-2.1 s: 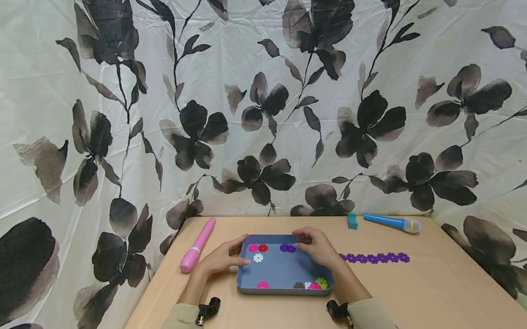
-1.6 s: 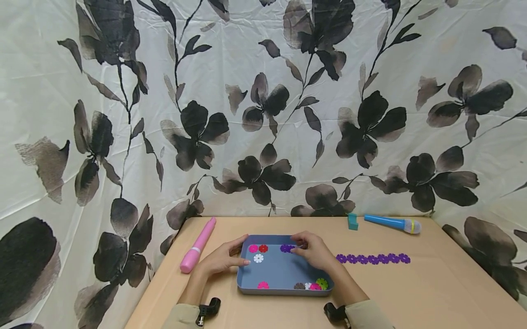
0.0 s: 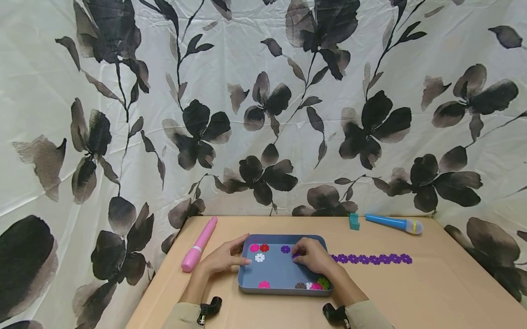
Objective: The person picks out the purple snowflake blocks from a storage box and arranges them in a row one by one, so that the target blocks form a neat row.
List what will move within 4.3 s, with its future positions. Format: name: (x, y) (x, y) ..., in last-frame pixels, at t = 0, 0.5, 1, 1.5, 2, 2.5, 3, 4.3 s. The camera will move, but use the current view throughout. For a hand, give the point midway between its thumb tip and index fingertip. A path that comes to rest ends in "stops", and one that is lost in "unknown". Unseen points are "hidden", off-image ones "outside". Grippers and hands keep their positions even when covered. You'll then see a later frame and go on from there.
purple snowflake block: (296, 255) (301, 248) (319, 241) (340, 239) (351, 235) (366, 235) (386, 236) (414, 250)
right hand: (292, 259) (299, 250) (318, 243) (340, 240) (352, 237) (367, 236) (389, 238) (417, 251)

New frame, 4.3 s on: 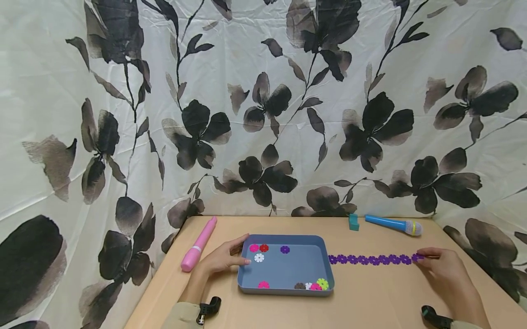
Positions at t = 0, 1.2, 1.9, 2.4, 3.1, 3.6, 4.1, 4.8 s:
right hand: (420, 261) (389, 242) (350, 237) (329, 240) (301, 239) (284, 244) (281, 254) (281, 261)

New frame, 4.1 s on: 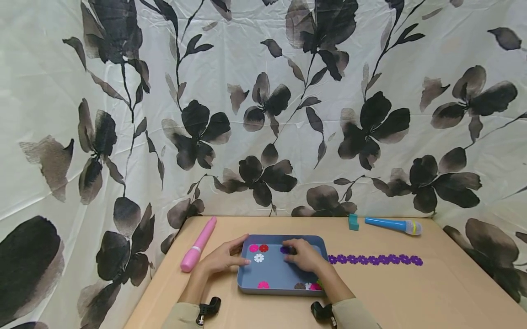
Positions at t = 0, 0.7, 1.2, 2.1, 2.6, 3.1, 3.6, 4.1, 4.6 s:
purple snowflake block: (285, 249) (285, 256) (288, 260) (345, 237) (357, 238) (387, 237) (401, 241) (424, 253) (427, 260)
right hand: (282, 252) (282, 260) (284, 260) (344, 239) (358, 239) (388, 237) (404, 241) (428, 256) (433, 262)

